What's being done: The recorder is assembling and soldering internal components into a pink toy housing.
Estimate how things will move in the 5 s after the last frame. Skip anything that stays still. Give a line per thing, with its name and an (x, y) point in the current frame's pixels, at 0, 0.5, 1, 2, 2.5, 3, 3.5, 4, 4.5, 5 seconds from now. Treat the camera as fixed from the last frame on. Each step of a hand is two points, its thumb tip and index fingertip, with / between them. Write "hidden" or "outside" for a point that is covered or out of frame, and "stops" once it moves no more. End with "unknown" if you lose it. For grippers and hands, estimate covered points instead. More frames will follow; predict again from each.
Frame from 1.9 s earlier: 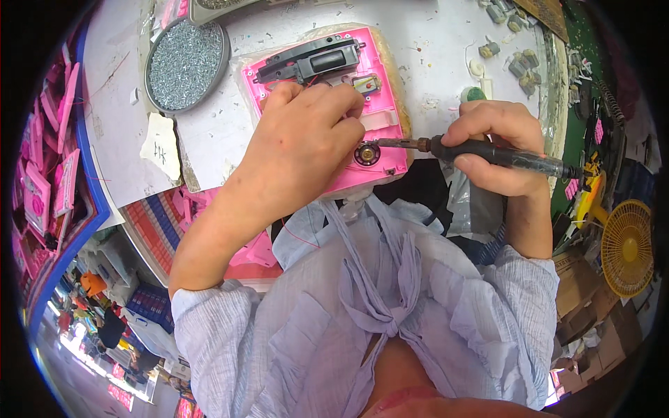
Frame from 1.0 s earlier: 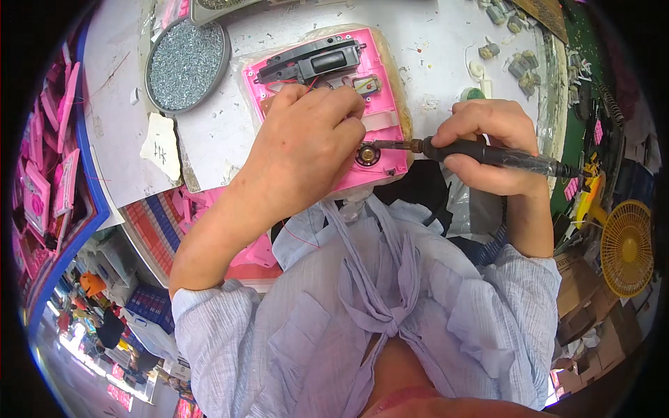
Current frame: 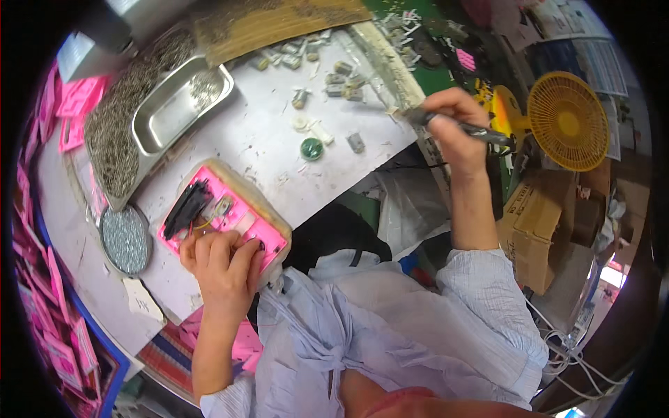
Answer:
black soldering iron: (444, 121) (508, 57) (490, 40) hidden hidden hidden hidden hidden hidden hidden
pink toy housing with speaker and motor: (227, 225) (227, 225) (227, 225) (230, 233) (228, 229) (224, 243) (225, 233) (231, 229) (231, 230) (227, 234)
left hand: (258, 254)/(252, 245) (237, 262)/(218, 252) (244, 257)/(241, 242) (221, 223)/(210, 214) (216, 218)/(205, 212) (216, 213)/(201, 203) (222, 219)/(216, 204) (227, 216)/(220, 204) (231, 217)/(228, 196) (230, 222)/(229, 198)
right hand: (429, 118)/(424, 100) (481, 38)/(483, 39) (483, 35)/(484, 33) (231, 197)/(242, 188) (260, 175)/(267, 166) outside (284, 97)/(272, 82) (236, 194)/(249, 180) (256, 189)/(246, 179) (260, 217)/(240, 197)

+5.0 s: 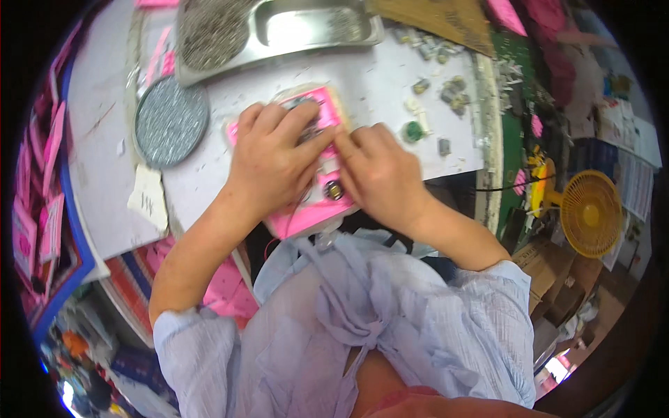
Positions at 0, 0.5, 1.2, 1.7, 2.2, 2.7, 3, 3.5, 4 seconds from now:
pink toy housing with speaker and motor: (299, 165) (305, 166) (311, 187) (311, 187) (323, 226) (328, 224) (329, 227) (312, 233) hidden
pink back cover: (506, 15) (506, 11) (401, 59) (300, 171) (297, 170) (304, 163) (302, 166) (296, 168) (301, 161)
left hand: (317, 154)/(332, 131) (305, 160)/(337, 135) (330, 97)/(327, 46) (293, 190)/(230, 137) (292, 200)/(235, 157) (289, 193)/(235, 150) (287, 201)/(238, 161) (286, 215)/(254, 178) (177, 133)/(173, 134)
right hand: (346, 165)/(340, 137) (512, 21)/(522, 19) unknown

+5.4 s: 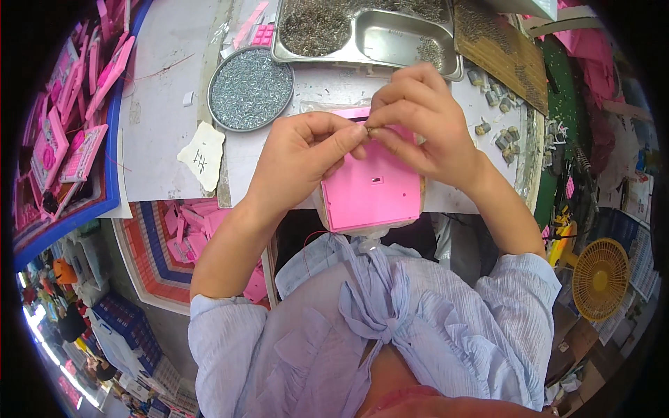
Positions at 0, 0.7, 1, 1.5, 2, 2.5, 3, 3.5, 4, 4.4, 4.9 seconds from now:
left hand: (361, 132)/(365, 141) (383, 172)/(396, 158) (376, 176)/(399, 155) (388, 178)/(385, 163) (402, 198)/(397, 192) (381, 103)/(380, 97) (381, 99)/(380, 93) (307, 53)/(299, 46) (245, 90)/(236, 90) (250, 123)/(235, 134) (260, 159)/(247, 166)
right hand: (377, 135)/(378, 123) (431, 113)/(429, 106) (433, 123)/(432, 114) (418, 172)/(423, 158) (410, 202)/(418, 189) (429, 168)/(430, 156) (426, 191)/(425, 179) (401, 199)/(399, 185) (447, 162)/(447, 142) (417, 192)/(415, 178) (429, 180)/(429, 161)

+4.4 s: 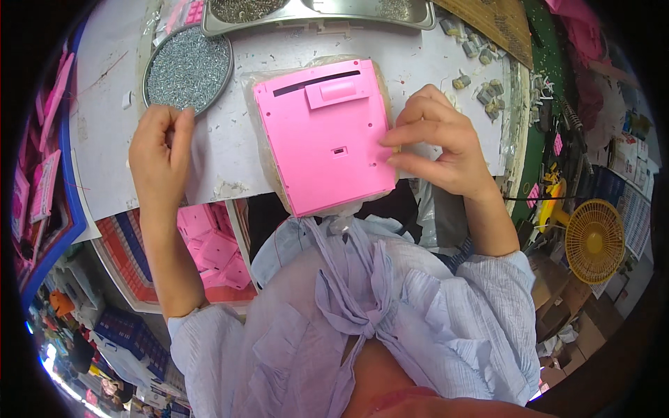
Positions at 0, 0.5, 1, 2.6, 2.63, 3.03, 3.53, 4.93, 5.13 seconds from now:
grey electric screwdriver: hidden hidden hidden (566, 240) (562, 241) (529, 251) (520, 251) (600, 169) (587, 208)
left hand: (190, 111)/(177, 126) (206, 148)/(193, 159) (332, 175)/(340, 166) (175, 85)/(171, 86) (180, 89)/(178, 88) (354, 178)/(339, 175) (354, 176)/(341, 171) (348, 175)/(341, 165) (333, 176)/(323, 164)
right hand: (391, 159)/(386, 144) (403, 145)/(401, 122) unknown

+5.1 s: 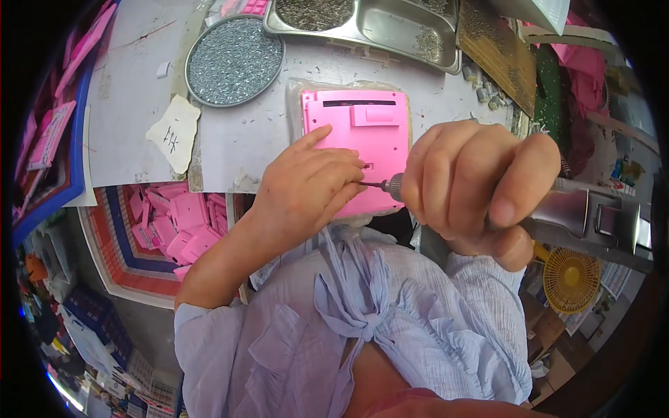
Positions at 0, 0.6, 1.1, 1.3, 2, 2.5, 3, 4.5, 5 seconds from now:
grey electric screwdriver: (565, 214) (499, 80) (440, 51) (458, 60) (490, 223) (446, 242) (445, 249) (452, 55) (484, 43)
left hand: (360, 188)/(355, 176) (311, 166)/(295, 157) (345, 203)/(332, 200) (343, 197)/(330, 194) (328, 180)/(329, 169) (240, 74)/(233, 74) (311, 177)/(301, 169) (309, 189)/(340, 173) (307, 191)/(339, 172)
right hand: (507, 270)/(505, 214) (398, 73)/(393, 43) (299, 84)/(323, 73) (317, 107)/(350, 85) (420, 274)/(406, 207) (326, 248)/(334, 224) (338, 262)/(349, 227) (318, 71)/(333, 57) (387, 52)/(365, 41)

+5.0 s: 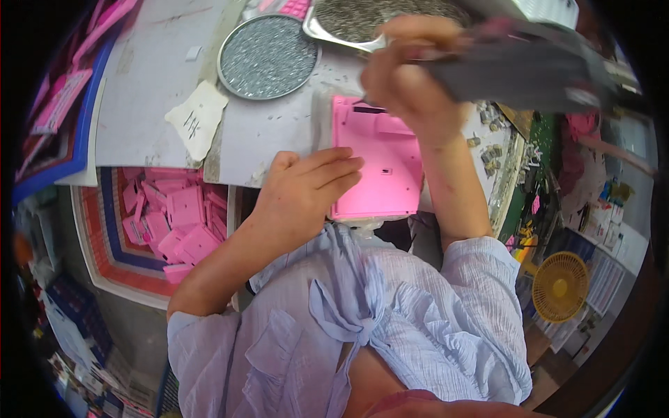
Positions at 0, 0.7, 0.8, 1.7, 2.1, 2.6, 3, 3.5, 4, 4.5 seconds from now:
pink back cover: (376, 158) (376, 158) (376, 158) (154, 224) hidden hidden hidden hidden hidden hidden
grey electric screwdriver: (502, 71) (530, 162) (537, 163) (576, 169) (569, 129) (567, 137) (567, 101) hidden hidden hidden
pink toy housing with brown circuit board: hidden hidden hidden hidden hidden hidden hidden (394, 112) (367, 161) (369, 158)
left hand: (322, 191)/(354, 175) (365, 182)/(385, 161) (365, 181)/(385, 162) (155, 242)/(160, 242) (97, 133)/(68, 134) unknown
right hand: (427, 70)/(406, 57) (463, 132)/(467, 134) (473, 138)/(471, 141) (554, 154)/(550, 132) (544, 119)/(539, 93) (542, 132)/(541, 104) (538, 118)/(560, 105) (449, 140)/(424, 93) (410, 157)/(425, 135) (406, 167)/(414, 160)

